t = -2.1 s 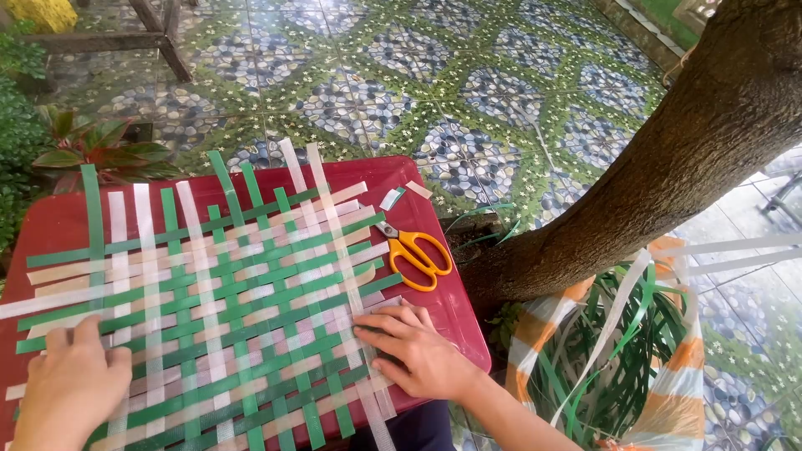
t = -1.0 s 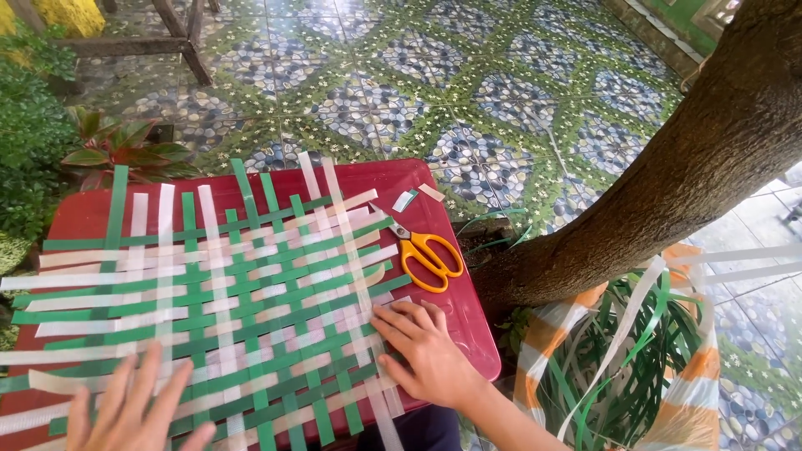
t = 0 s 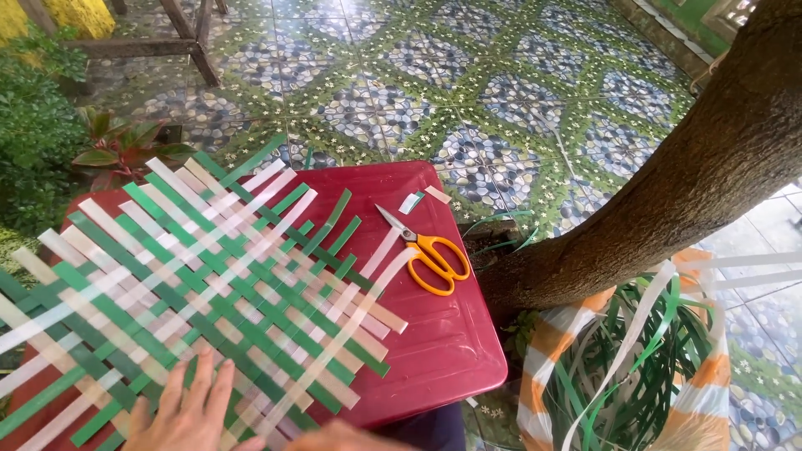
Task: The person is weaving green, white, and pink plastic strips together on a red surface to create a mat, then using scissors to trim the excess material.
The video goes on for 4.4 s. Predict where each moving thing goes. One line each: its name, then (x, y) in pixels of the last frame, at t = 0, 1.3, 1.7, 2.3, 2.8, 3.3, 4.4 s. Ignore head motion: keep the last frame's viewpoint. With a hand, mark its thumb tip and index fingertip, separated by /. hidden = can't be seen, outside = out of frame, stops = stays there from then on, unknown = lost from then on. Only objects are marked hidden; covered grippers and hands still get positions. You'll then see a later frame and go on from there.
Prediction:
woven mat of green, white and pink plastic strips: (200, 301) (236, 304) stops
left hand: (267, 442)/(225, 363) (261, 442)/(238, 367) (263, 438)/(239, 365) (246, 444)/(239, 368) outside/(239, 368) (232, 433)/(243, 370) (212, 415)/(239, 372)

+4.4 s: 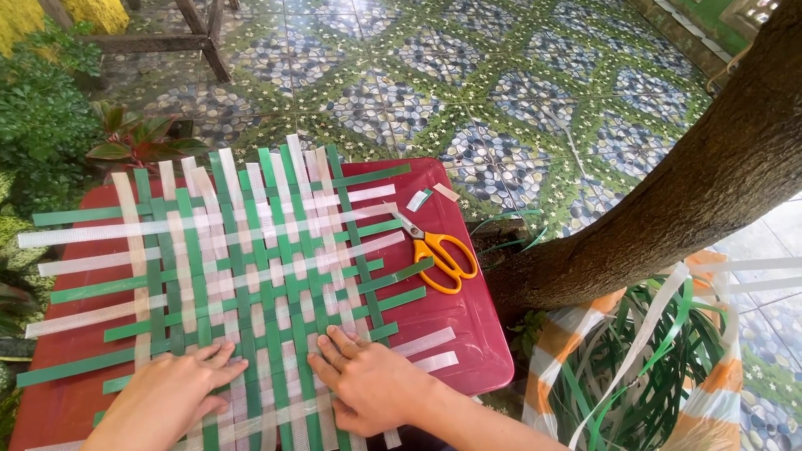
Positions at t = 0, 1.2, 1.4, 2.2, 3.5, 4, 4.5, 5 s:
left hand: (219, 406)/(246, 365) outside/(218, 423) outside/(212, 433) (187, 417)/(204, 425) outside/(221, 431) outside/(226, 430) (213, 445)/(220, 433) (220, 445)/(221, 437)
right hand: (333, 405)/(310, 359) (333, 407)/(308, 359) (329, 410)/(307, 360) (268, 380)/(257, 360) (221, 433)/(202, 426) (224, 437)/(203, 425) (226, 428)/(212, 419) (234, 443)/(199, 416)

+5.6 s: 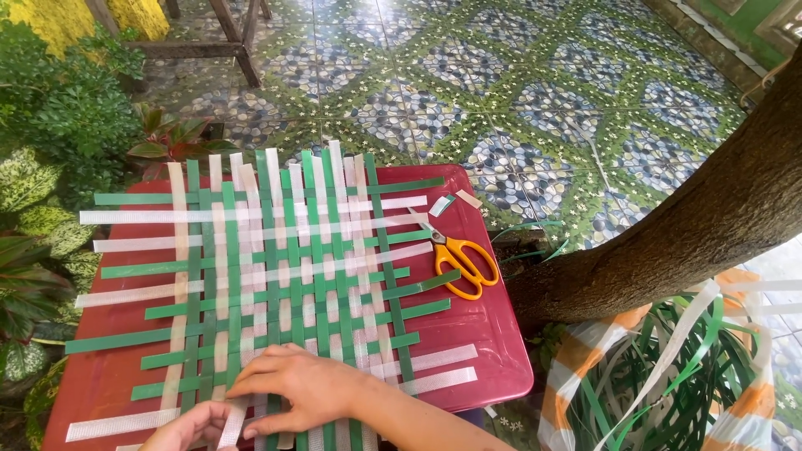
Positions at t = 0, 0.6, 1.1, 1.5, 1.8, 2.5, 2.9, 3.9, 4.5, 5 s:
left hand: (240, 449)/(246, 419) (234, 425)/(227, 421) (233, 412)/(233, 409) (240, 412)/(233, 409) (243, 409)/(237, 395) (247, 434)/(230, 431) (246, 435)/(232, 427) (168, 383)/(201, 373) (203, 439)/(210, 412) (252, 445)/(244, 406)
right hand: (251, 430)/(228, 399) (269, 390)/(226, 390) (269, 392)/(224, 387) (262, 395)/(222, 385) (248, 404)/(214, 384) outside/(222, 395) outside/(220, 393) (253, 428)/(225, 395) (251, 426)/(225, 399) (270, 402)/(245, 388)

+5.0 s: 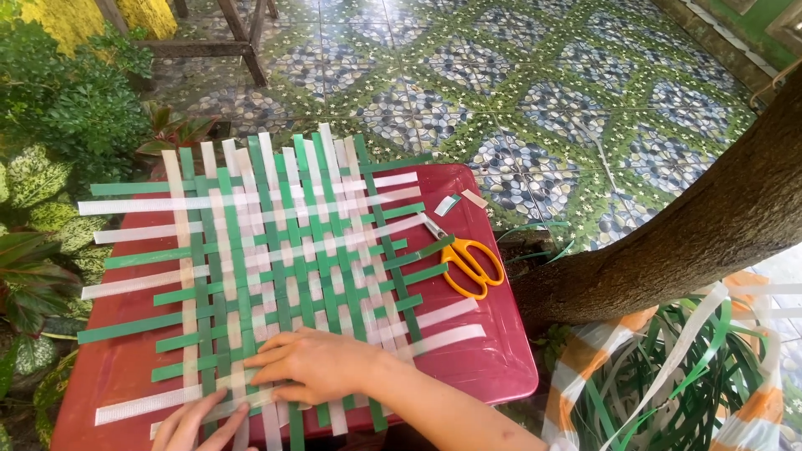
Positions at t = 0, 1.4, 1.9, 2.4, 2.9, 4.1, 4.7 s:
left hand: (257, 441)/(250, 403) (256, 384)/(266, 359) (262, 382)/(269, 358) (260, 382)/(264, 359) (262, 377)/(260, 361) (254, 364)/(260, 357) (182, 370)/(196, 345)
right hand: (276, 399)/(251, 385) (297, 390)/(288, 384) (299, 388)/(291, 384) (294, 404)/(289, 386) (295, 407)/(293, 390) (294, 408)/(292, 391) (291, 404)/(284, 381)

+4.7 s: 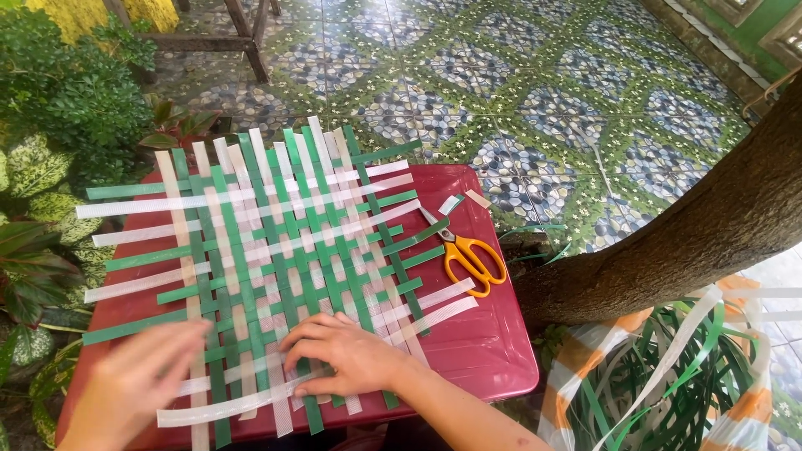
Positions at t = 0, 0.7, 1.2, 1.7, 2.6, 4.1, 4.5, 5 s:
left hand: (189, 362)/(203, 337) (222, 424)/(216, 409) (229, 421)/(215, 405) (246, 425)/(212, 382) (237, 413)/(234, 395) (189, 404)/(178, 382) (183, 412)/(166, 394) (205, 411)/(180, 395)
right hand: (298, 396)/(290, 375) (290, 384)/(279, 367) (262, 401)/(251, 381) (261, 398)/(252, 387) (257, 402)/(259, 393) (262, 406)/(261, 385) (262, 404)/(242, 390) (263, 404)/(247, 405)

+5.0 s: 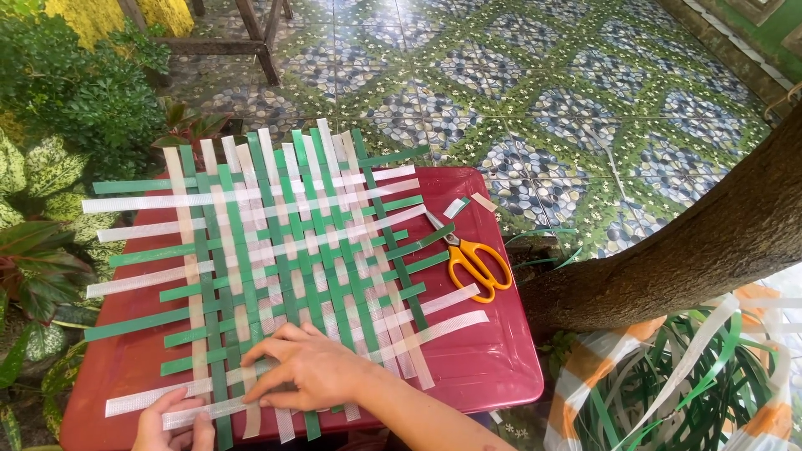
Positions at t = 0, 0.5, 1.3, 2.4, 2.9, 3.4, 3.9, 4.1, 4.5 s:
left hand: (209, 408)/(185, 392) (230, 410)/(207, 389) (235, 397)/(210, 390) unknown

